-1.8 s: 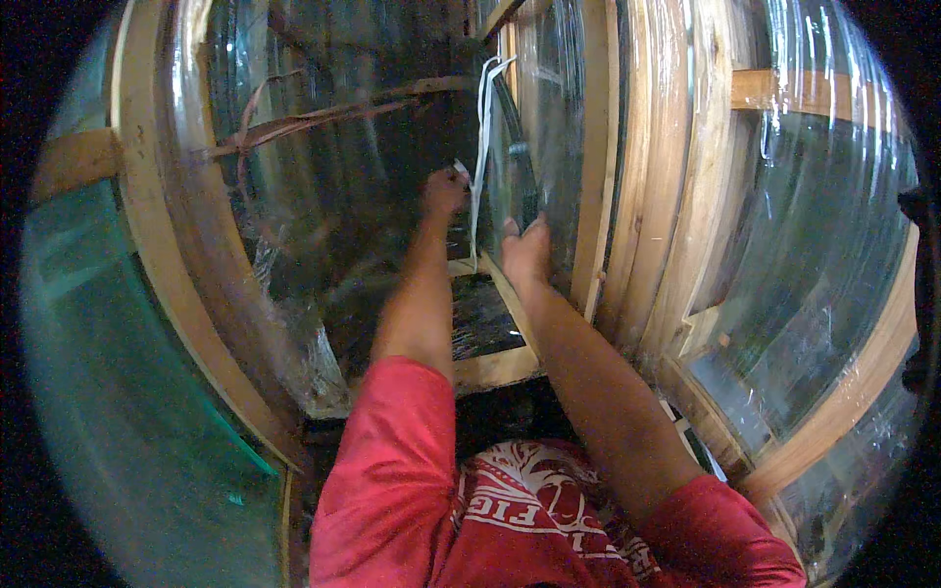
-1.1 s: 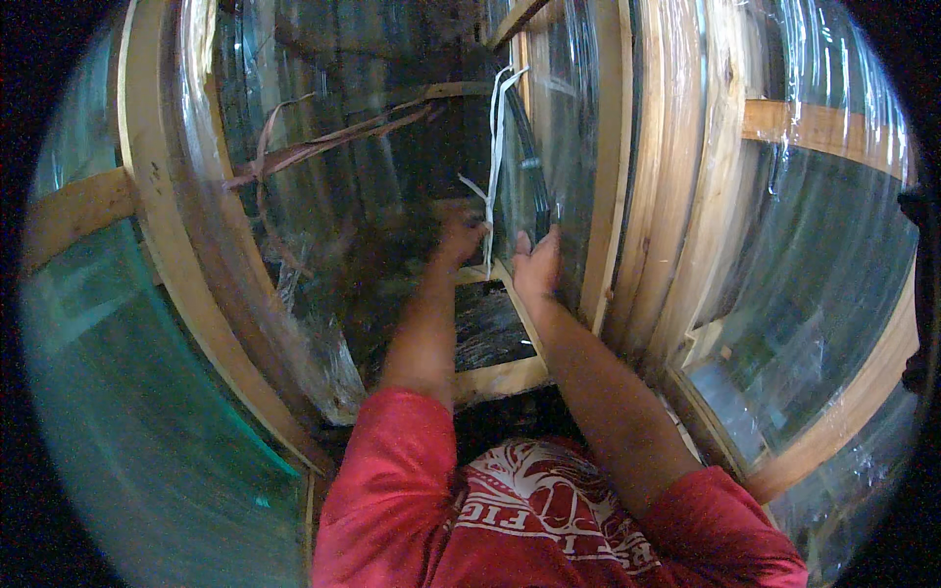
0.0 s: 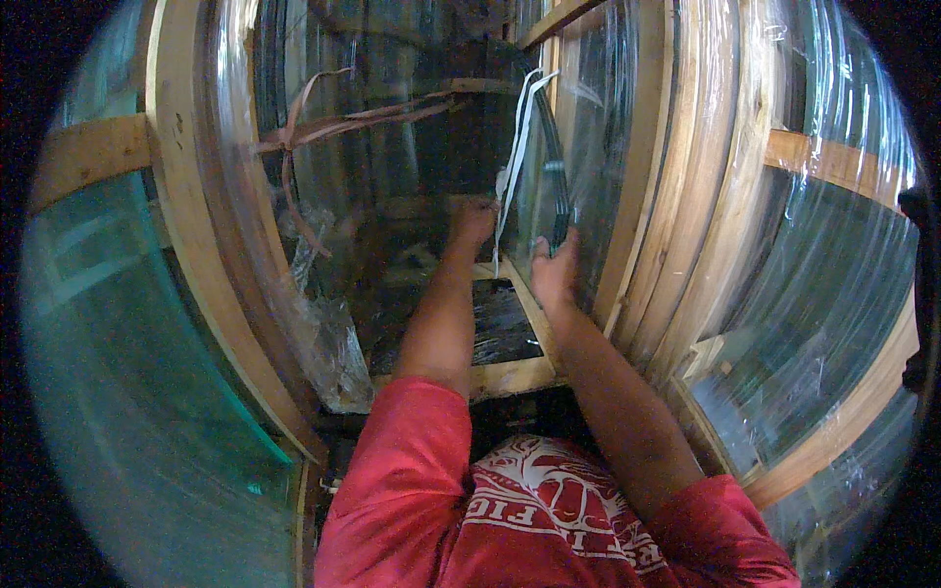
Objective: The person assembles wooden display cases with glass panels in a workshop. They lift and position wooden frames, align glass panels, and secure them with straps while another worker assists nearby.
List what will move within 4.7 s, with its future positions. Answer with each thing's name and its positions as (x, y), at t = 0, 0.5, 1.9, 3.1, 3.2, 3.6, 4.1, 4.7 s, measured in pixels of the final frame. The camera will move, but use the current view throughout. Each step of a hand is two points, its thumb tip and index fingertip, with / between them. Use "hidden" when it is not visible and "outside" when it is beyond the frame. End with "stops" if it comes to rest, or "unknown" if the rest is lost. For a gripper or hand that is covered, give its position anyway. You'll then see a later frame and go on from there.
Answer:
left hand: (495, 204)/(489, 202) (496, 210)/(490, 204) (486, 208)/(482, 198) (479, 220)/(469, 210) (484, 213)/(473, 200) (498, 198)/(488, 189) (499, 209)/(489, 203) (497, 212)/(489, 201)
right hand: (538, 237)/(571, 225) (502, 205)/(511, 196) (504, 196)/(507, 189) (527, 238)/(541, 232) (530, 242)/(548, 235) (551, 222)/(582, 204) (605, 450)/(606, 445) (600, 427)/(598, 421)

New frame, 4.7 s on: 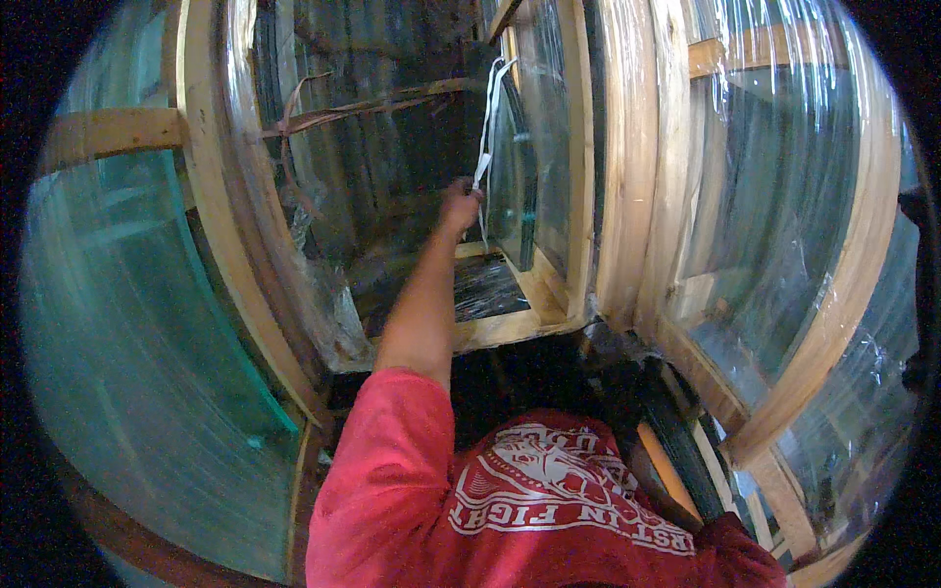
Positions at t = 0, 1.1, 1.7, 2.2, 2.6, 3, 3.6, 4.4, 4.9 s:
green and clear utility knife: hidden hidden (521, 246) (495, 178) (486, 154) (501, 165) (500, 163) (570, 291) (625, 386)
left hand: (480, 193)/(472, 184) (469, 179)/(459, 177) (491, 174)/(467, 166) (472, 183)/(467, 187) (474, 184)/(468, 187) (473, 185)/(468, 184) (473, 188)/(468, 187) (472, 192)/(466, 183) (468, 181)/(463, 171)
right hand: (604, 391)/(602, 386) (604, 427)/(617, 395) (523, 253)/(517, 226) (498, 192)/(507, 185) (486, 172)/(491, 168) (508, 177)/(513, 165) (508, 179)/(512, 174) (573, 313)/(569, 290) (626, 404)/(625, 375)

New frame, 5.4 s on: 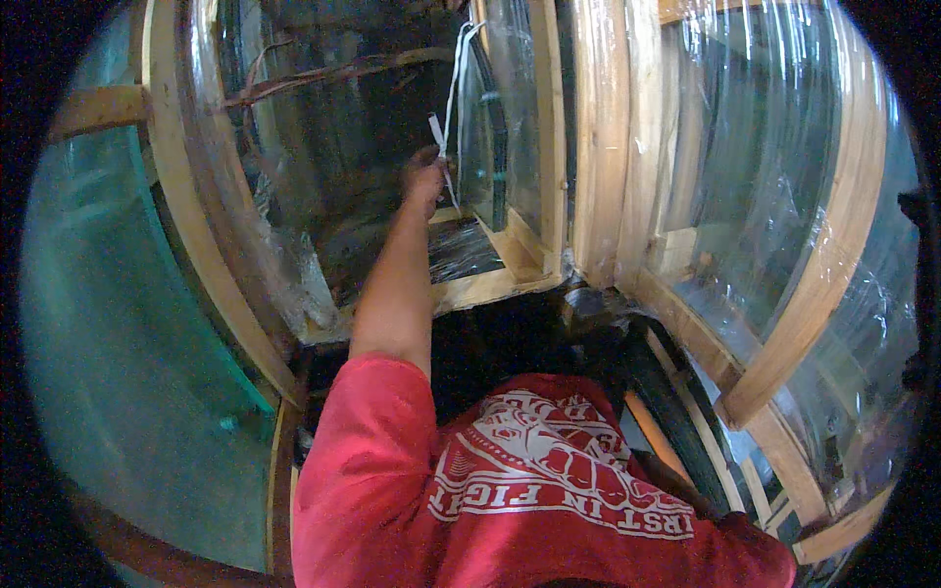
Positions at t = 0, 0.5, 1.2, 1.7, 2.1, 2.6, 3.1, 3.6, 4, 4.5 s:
right hand: (622, 431)/(631, 412) (606, 423)/(613, 410) (593, 376)/(593, 363) (441, 154)/(446, 154) (443, 154)/(448, 152) (445, 154)/(446, 153) (449, 156)/(448, 152) (449, 156)/(449, 148) (449, 153)/(443, 140) (450, 164)/(452, 165)

